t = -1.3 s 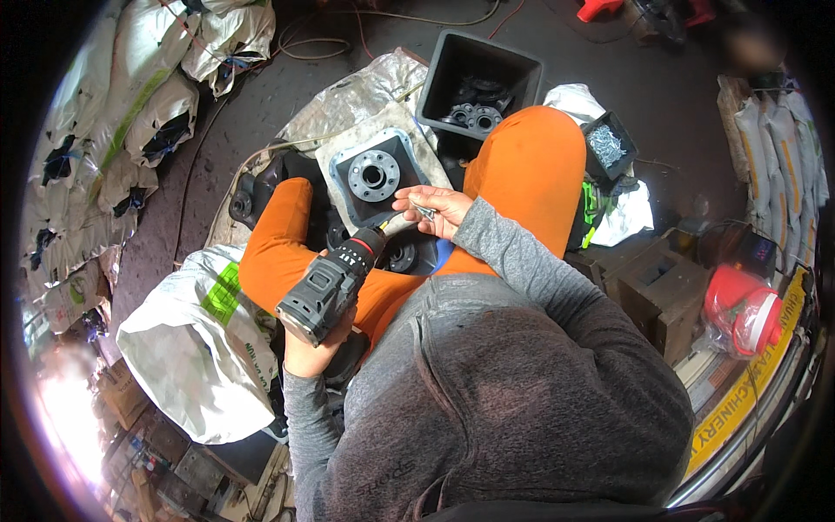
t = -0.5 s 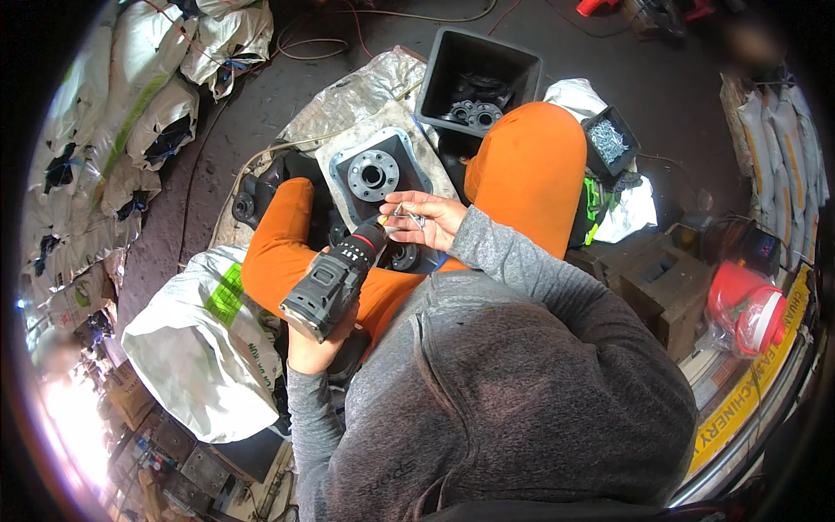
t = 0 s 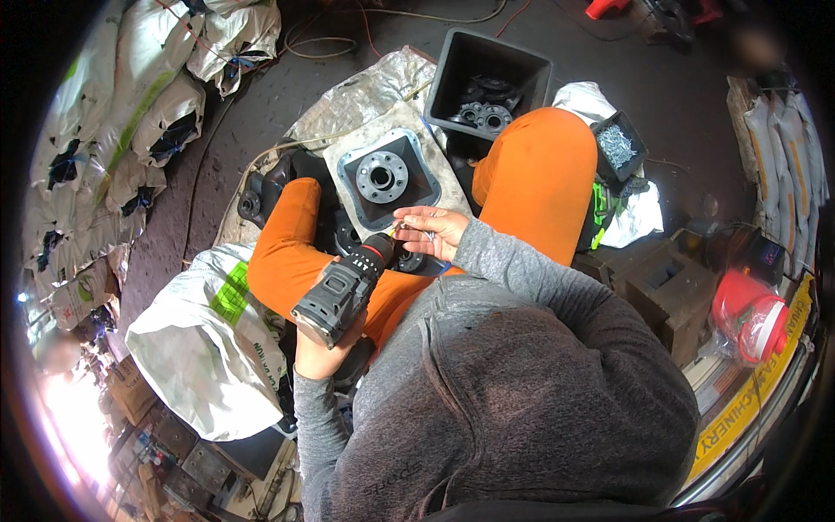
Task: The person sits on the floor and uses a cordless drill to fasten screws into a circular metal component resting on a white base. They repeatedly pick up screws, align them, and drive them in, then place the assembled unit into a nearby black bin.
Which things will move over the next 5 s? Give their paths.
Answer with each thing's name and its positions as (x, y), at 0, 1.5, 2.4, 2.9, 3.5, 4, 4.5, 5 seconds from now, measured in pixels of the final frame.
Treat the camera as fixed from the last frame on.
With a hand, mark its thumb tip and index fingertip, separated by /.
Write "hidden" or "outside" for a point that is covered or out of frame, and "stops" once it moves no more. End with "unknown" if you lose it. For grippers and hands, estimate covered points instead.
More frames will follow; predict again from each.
cordless drill: (339, 292) (320, 222) (334, 229) (332, 252) (357, 269) (338, 274) (331, 279) (323, 278)
handful of silver screws: (420, 232) hidden hidden (431, 178) (428, 205) (429, 210) stops
left hand: (359, 314)/(347, 284) (329, 248)/(323, 231) (332, 258)/(329, 226) (354, 281)/(347, 256) (377, 294)/(365, 252) (363, 303)/(349, 277) (355, 307)/(348, 291) (346, 314)/(342, 294)
right hand: (409, 217)/(396, 214) (381, 163)/(395, 176) (383, 172)/(400, 185) (427, 157)/(410, 162) (425, 188)/(403, 184) (420, 191)/(404, 199) (411, 212)/(406, 206) (414, 221)/(409, 218)

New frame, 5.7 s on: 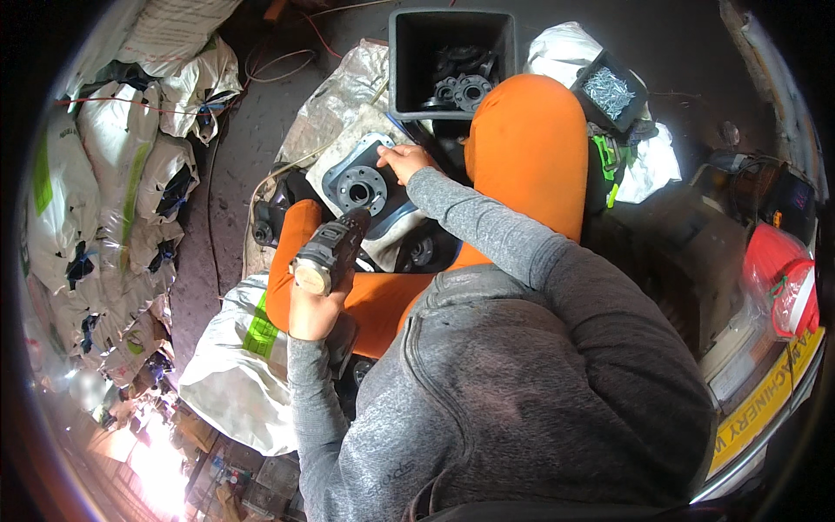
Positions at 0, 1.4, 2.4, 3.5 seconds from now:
cordless drill: (330, 251) (322, 262) (354, 288) (325, 294)
handful of silver screws: hidden hidden (405, 196) (409, 216)
left hand: (345, 273)/(336, 249) (349, 287)/(336, 268) (374, 325)/(348, 285) (352, 329)/(322, 293)
right hand: (377, 153)/(383, 166) (375, 161)/(381, 163) (399, 173)/(385, 179) (388, 190)/(381, 212)

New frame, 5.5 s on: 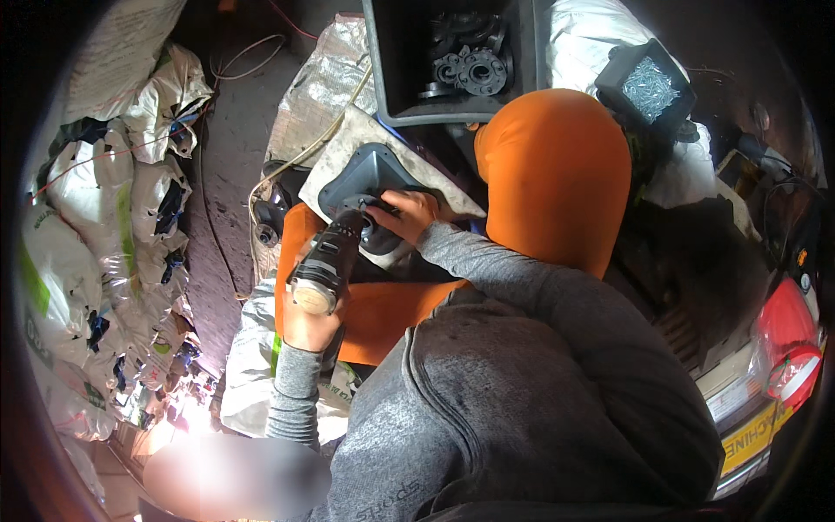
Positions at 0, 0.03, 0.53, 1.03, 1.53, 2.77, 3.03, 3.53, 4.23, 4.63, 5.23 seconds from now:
cordless drill: (327, 261) (326, 261) (347, 281) (420, 322) (420, 322) (420, 322) (420, 322) (420, 322) (433, 315) (435, 314) (410, 320)
black square housing with round flange: (372, 196) (373, 196) (368, 194) (252, 291) (294, 239) hidden hidden hidden hidden hidden hidden
black square housing: hidden hidden hidden hidden hidden hidden (324, 237) (372, 194) stops
round flange with holes: hidden hidden hidden hidden hidden hidden hidden (453, 68) (347, 229) (365, 189) (358, 209)
left hand: (334, 289)/(323, 262) (335, 288)/(323, 262) (369, 328)/(342, 296) (304, 353)/(288, 326) (286, 255)/(291, 249) (280, 403)/(271, 397) (295, 273)/(299, 255) (374, 242)/(349, 227) (437, 352)/(410, 328) (439, 350)/(413, 324) (430, 356)/(402, 328)
right hand: (370, 210)/(386, 205) (371, 211)/(386, 205) (370, 190)/(384, 179) (246, 295)/(258, 275) (387, 364)/(390, 350) (550, 52)/(509, 17) (474, 13)/(465, 18) (449, 50)/(443, 48) (345, 184)/(360, 163) (362, 158)/(382, 134) (389, 157)/(392, 155)

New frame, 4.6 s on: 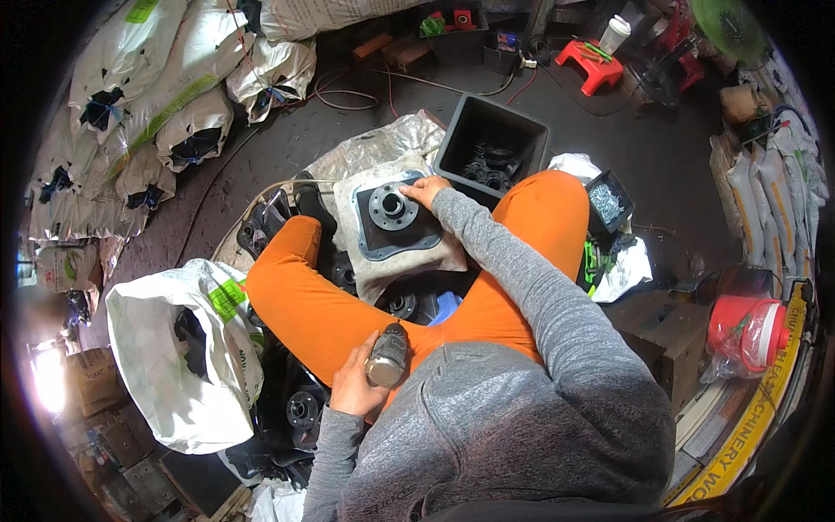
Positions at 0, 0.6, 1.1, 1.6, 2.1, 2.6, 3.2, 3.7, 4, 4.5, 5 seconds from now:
cordless drill: (388, 356) (361, 349) (309, 324) (343, 316) (384, 331) (321, 299) (315, 226) (316, 194) (318, 193) (325, 196) (329, 205)
handful of silver screws: hidden hidden (425, 246) (419, 257) (416, 263) hidden hidden hidden hidden hidden hidden
left hand: (386, 381)/(375, 334) (379, 376)/(362, 334) (347, 347)/(317, 293) (380, 340)/(353, 294) (391, 344)/(377, 285) (352, 319)/(331, 283) (338, 242)/(327, 235) (337, 216)/(327, 205) (336, 218)/(329, 203) (336, 219)/(333, 202) (339, 224)/(334, 212)
right hand: (397, 191)/(412, 192) (423, 193)/(419, 201) (419, 230)/(399, 222) (408, 234)/(388, 235) (405, 241)/(386, 247) (426, 206)/(411, 215) (392, 199)/(404, 218) (389, 192)/(396, 214) (390, 195)/(395, 216) (397, 206)/(407, 220) (400, 209)/(413, 223)

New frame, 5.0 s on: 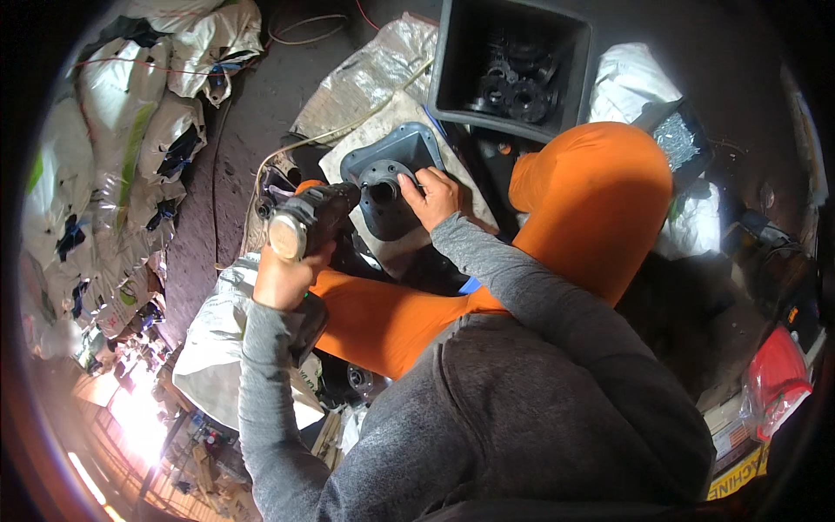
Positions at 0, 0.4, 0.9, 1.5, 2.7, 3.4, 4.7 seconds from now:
cordless drill: (311, 221) (310, 306) (408, 344) (408, 344) (347, 347) (376, 335) (326, 262)
left hand: (327, 249)/(319, 231) (337, 331)/(321, 293) (380, 277)/(331, 220) (415, 208)/(392, 149) (380, 362)/(354, 331) (387, 347)/(366, 313) (334, 297)/(324, 259)
right hand: (401, 178)/(422, 189) (411, 160)/(419, 168) (426, 149)/(425, 155) (423, 152)/(430, 165) (413, 211)/(401, 215) (406, 216)/(398, 218) (395, 185)/(416, 201)

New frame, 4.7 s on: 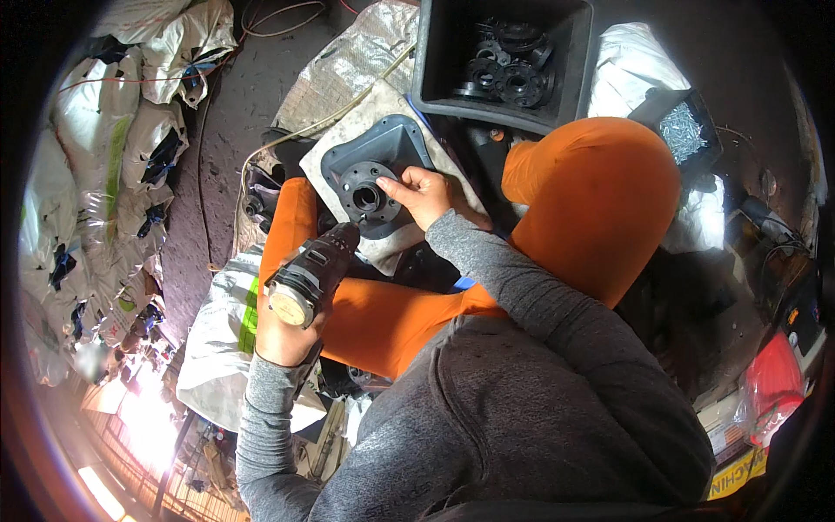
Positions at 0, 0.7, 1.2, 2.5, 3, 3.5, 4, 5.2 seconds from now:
cordless drill: (312, 275) (323, 333) (355, 352) (345, 339) (328, 274) (337, 264) (338, 261) (337, 346)
handful of silver screws: hidden hidden (430, 225) hidden hidden hidden hidden (413, 247)
black square housing: (374, 176) (377, 187) (377, 187) (377, 187) (375, 176) (376, 171) (374, 173) (378, 203)
left hand: (323, 310)/(310, 272) (354, 344)/(340, 323) (388, 360)/(364, 333) (367, 355)/(348, 319) (345, 296)/(335, 267) (347, 305)/(337, 255) (349, 290)/(340, 267) (363, 353)/(350, 338)
right hand: (381, 183)/(404, 198) (411, 164)/(403, 163) (418, 204)/(402, 192) (405, 201)/(399, 218) (380, 167)/(394, 182) (380, 176)/(401, 195) (378, 170)/(400, 187) (400, 228)/(382, 226)

